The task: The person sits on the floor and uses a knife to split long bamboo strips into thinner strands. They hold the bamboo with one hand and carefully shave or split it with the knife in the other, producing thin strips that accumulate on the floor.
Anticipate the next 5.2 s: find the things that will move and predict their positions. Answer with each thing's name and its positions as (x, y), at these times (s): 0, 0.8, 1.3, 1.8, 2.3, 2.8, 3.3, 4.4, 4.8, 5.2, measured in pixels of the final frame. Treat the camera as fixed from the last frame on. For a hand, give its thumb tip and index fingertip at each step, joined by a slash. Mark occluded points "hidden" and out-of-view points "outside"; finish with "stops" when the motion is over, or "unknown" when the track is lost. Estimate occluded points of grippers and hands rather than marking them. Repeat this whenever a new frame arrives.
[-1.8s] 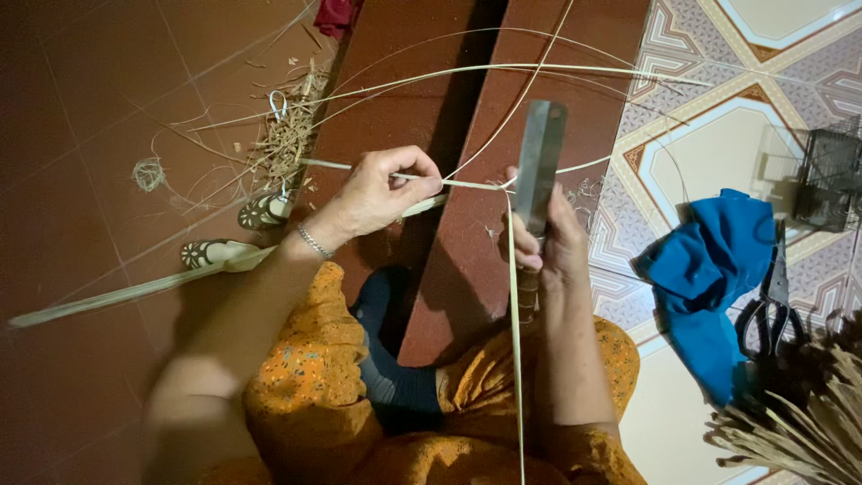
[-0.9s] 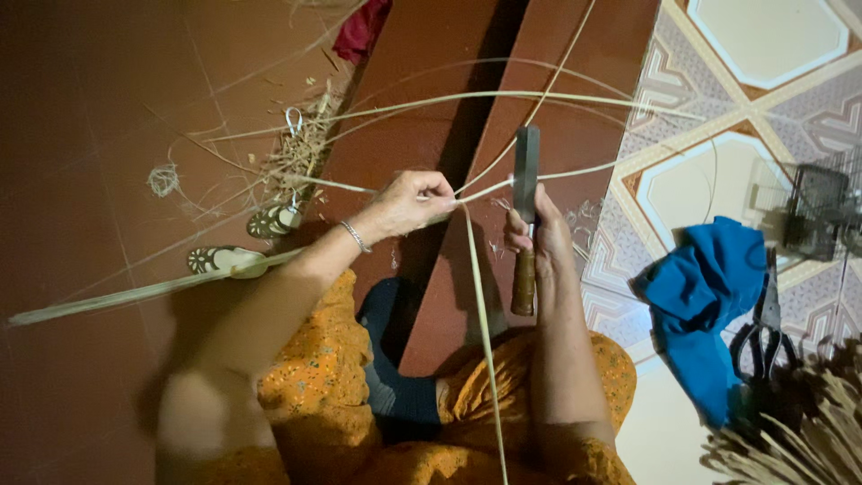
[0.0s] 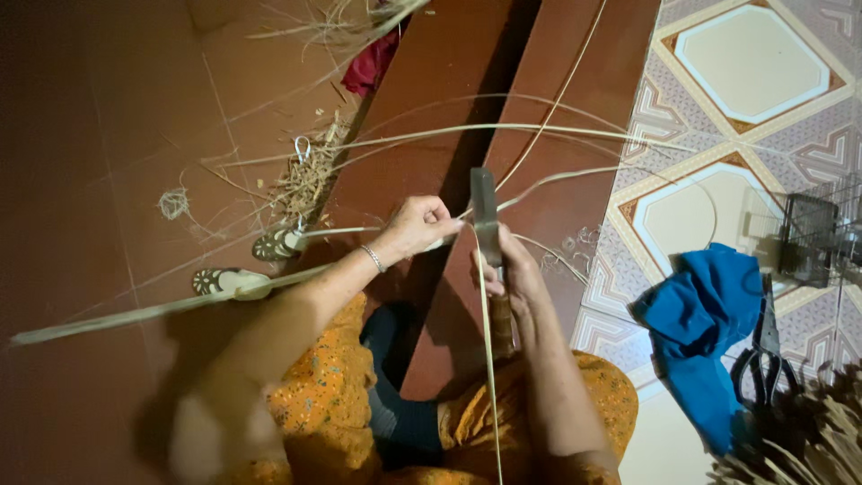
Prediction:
knife with wooden handle: (492, 256) (496, 255) (499, 257) (503, 259) (503, 257) (487, 264) (485, 268) (535, 453) (545, 334) (562, 264)
thin split bamboo strip: (471, 224) (470, 225) (454, 226) (446, 229) (464, 218) (469, 214) (471, 226) (496, 415) (488, 360) (467, 284)
left hand: (459, 224)/(444, 229) (436, 223)/(429, 227) (442, 228)/(422, 229) (439, 231)/(420, 230) (427, 219)/(421, 221) (447, 216)/(445, 221) (457, 226)/(449, 230) (482, 380)/(472, 359) (483, 367)/(446, 356) (455, 285)/(408, 289)
right hand: (502, 224)/(476, 230) (505, 223)/(483, 227) (502, 222)/(493, 234) (506, 226)/(495, 236) (513, 221)/(480, 217) (503, 229)/(466, 227) (497, 243)/(472, 226) (583, 451)/(516, 450) (582, 340)/(516, 312) (594, 246)/(557, 238)

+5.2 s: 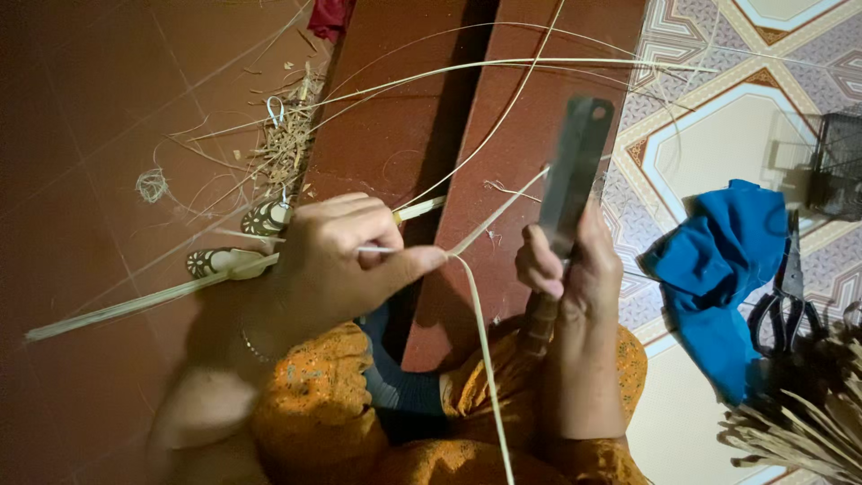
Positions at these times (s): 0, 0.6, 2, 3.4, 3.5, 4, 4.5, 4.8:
knife with wooden handle: (563, 222) (559, 188) (585, 194) (520, 199) (507, 205) (494, 205) (487, 207) (476, 217)
thin split bamboo strip: (454, 253) (437, 201) (398, 177) (464, 150) (477, 148) (506, 154) (494, 170) (493, 168)
left hand: (436, 258)/(386, 265) (427, 205)/(412, 205) (385, 180)/(396, 171) (360, 163)/(363, 188) (367, 168)/(371, 190) (378, 175)/(392, 182) (410, 196)/(403, 142) (423, 186)/(430, 193)
right hand: (598, 199)/(556, 192) (592, 155)/(566, 158) (615, 155)/(596, 172) (539, 162)/(512, 165) (529, 165)/(499, 167) (508, 168)/(483, 169) (497, 169)/(475, 182) (482, 179)/(454, 182)

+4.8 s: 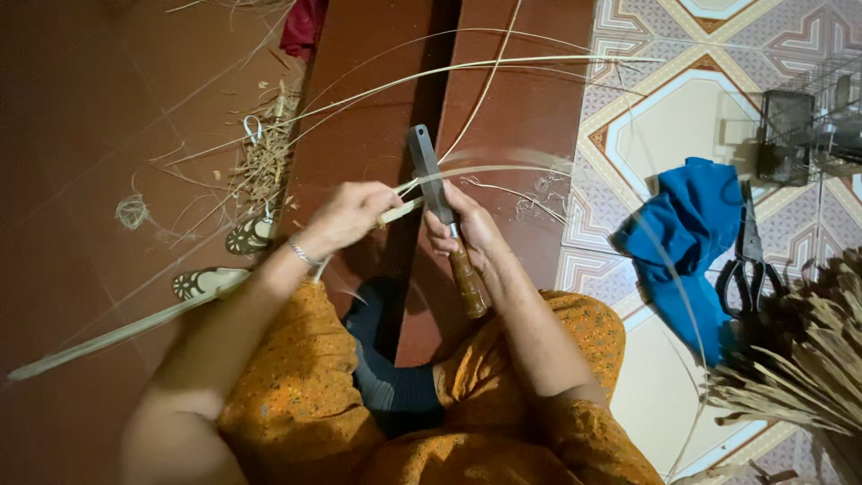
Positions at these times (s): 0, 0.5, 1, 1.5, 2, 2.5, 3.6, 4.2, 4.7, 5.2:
knife with wooden handle: (444, 220) (465, 208) (483, 191) (542, 175) (614, 168) (663, 145) (707, 205) (694, 193) (686, 202) (677, 196)
thin split bamboo strip: (458, 171) (391, 125) (408, 157) (418, 123) (431, 75) (433, 61) (405, 61) (344, 104) (302, 135) (277, 142)
long flat bamboo strip: (467, 124) (467, 124) (467, 124) (467, 124) (467, 124) (467, 124) (467, 124) (467, 124) (467, 124) (413, 152)
clump of curly bamboo shavings: (539, 199) (539, 199) (539, 199) (539, 199) (539, 199) (539, 199) (583, 153) (497, 225) (313, 165) hidden
left hand: (391, 193)/(400, 200) (255, 130)/(261, 131) (220, 205)/(215, 200) (209, 212)/(210, 212) (186, 101)/(186, 98) (193, 103)/(174, 97) (587, 187)/(574, 152) (461, 245)/(467, 240) (269, 173)/(267, 186) (373, 201)/(366, 202)
right hand: (447, 182)/(421, 187) (461, 188)/(435, 171) (499, 164)/(462, 143) (569, 146)/(528, 134) (637, 135)/(605, 139) (667, 102)/(652, 121) (775, 191)/(728, 164) (756, 177)/(706, 155) (742, 172)/(705, 155) (730, 165)/(696, 150)

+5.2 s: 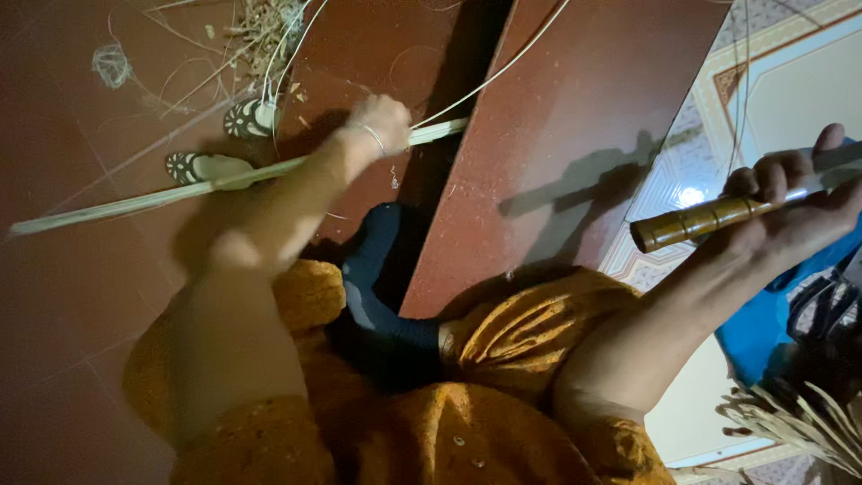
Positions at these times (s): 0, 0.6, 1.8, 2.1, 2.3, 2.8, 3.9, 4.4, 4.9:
knife with wooden handle: (774, 199) (762, 188) (538, 169) (619, 143) (626, 141) (620, 150) (677, 146) (677, 141) (710, 138)
thin split bamboo strip: (299, 34) outside outside outside outside outside (620, 83) (638, 70) (664, 52)
long flat bamboo strip: (478, 89) (494, 90) (524, 119) (516, 133) (510, 138) (506, 131) (486, 113) (410, 134) (345, 206)
left hand: (405, 131)/(396, 130) (445, 112)/(449, 107) (455, 171)/(463, 168) (441, 179)/(444, 181) (401, 196)/(403, 201) (382, 222)/(389, 182) (343, 168)/(345, 168) (288, 190)/(288, 187) (229, 222)/(234, 216)
right hand: outside/(825, 147) (859, 177)/(799, 132) (548, 131)/(529, 119) (655, 105)/(635, 88) (669, 106)/(654, 86) (659, 110)/(630, 114) (732, 107)/(700, 121) (734, 104)/(708, 106) (782, 111)/(759, 102)

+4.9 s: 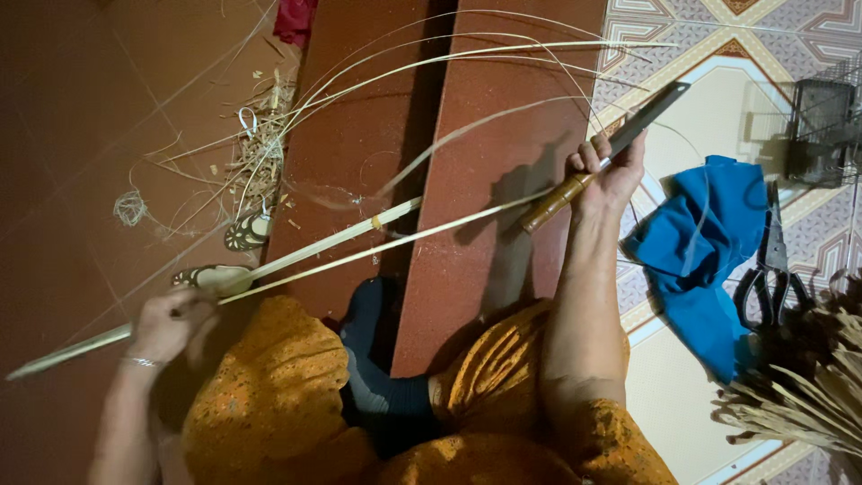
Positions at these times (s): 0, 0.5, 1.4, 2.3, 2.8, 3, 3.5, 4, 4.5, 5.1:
knife with wooden handle: (603, 159) (594, 165) (430, 229) (495, 186) (505, 180) (448, 213) (445, 215) (479, 193) (495, 188) (510, 182)
long flat bamboo strip: (310, 273) (248, 258) (425, 163) (429, 155) (431, 147) (407, 173) (384, 189) (355, 191) (350, 195) (343, 195)
left hand: (211, 309)/(215, 302) (148, 314)/(152, 307) (382, 195)/(381, 199) (300, 214)/(304, 211) (294, 204)/(298, 193) (354, 202)/(359, 195) (363, 201)/(364, 200) (331, 203)/(335, 200) (321, 209)/(327, 205) (304, 215)/(310, 211)
right hand: (649, 128)/(628, 125) (633, 125)/(595, 129) (416, 207)/(409, 177) (492, 161)/(491, 138) (504, 153)/(506, 127) (439, 188)/(437, 164) (437, 194)/(437, 173) (475, 169)/(475, 146) (493, 164)/(496, 141) (506, 156)/(510, 133)

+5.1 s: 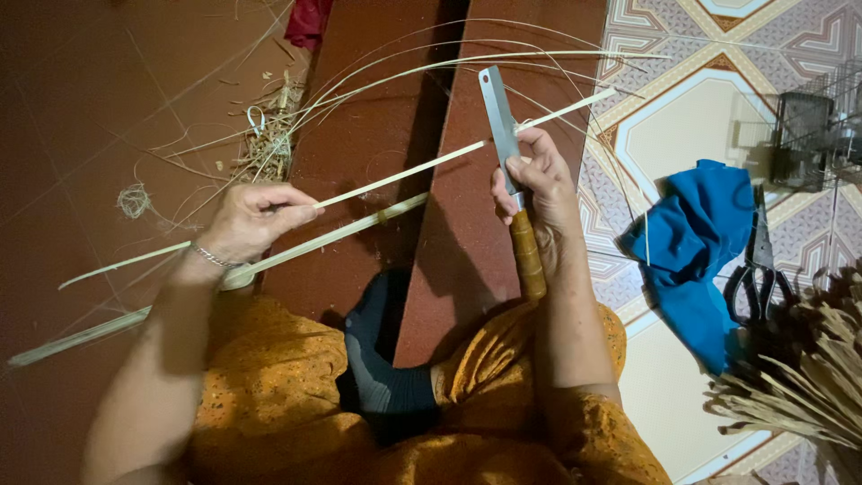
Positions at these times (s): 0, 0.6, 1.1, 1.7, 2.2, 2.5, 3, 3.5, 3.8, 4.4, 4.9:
knife with wooden handle: (513, 183) (506, 183) (442, 213) (497, 183) (483, 188) (427, 227) (540, 169) (441, 214) (462, 200) (427, 218) (489, 183)
long flat bamboo strip: (350, 194) (324, 202) (310, 218) (289, 221) (259, 212) (323, 213) (400, 176) (449, 157) (417, 169) (372, 193) (351, 187)
left hand: (311, 213)/(317, 209) (284, 218)/(293, 215) (358, 208)/(364, 205) (334, 211)/(341, 208) (306, 192)/(311, 190) (369, 201)/(374, 199) (338, 209)/(345, 211) (352, 205)/(362, 212) (327, 209)/(337, 216) (356, 207)/(360, 203) (315, 202)/(320, 203)
right hand: (509, 158)/(514, 137) (503, 159)/(507, 137) (432, 192)/(433, 179) (496, 161)/(497, 149) (479, 168)/(475, 131) (418, 212)/(404, 180) (537, 146)/(533, 105) (433, 200)/(417, 162) (460, 186)/(445, 152) (418, 201)/(412, 177) (490, 164)/(488, 148)

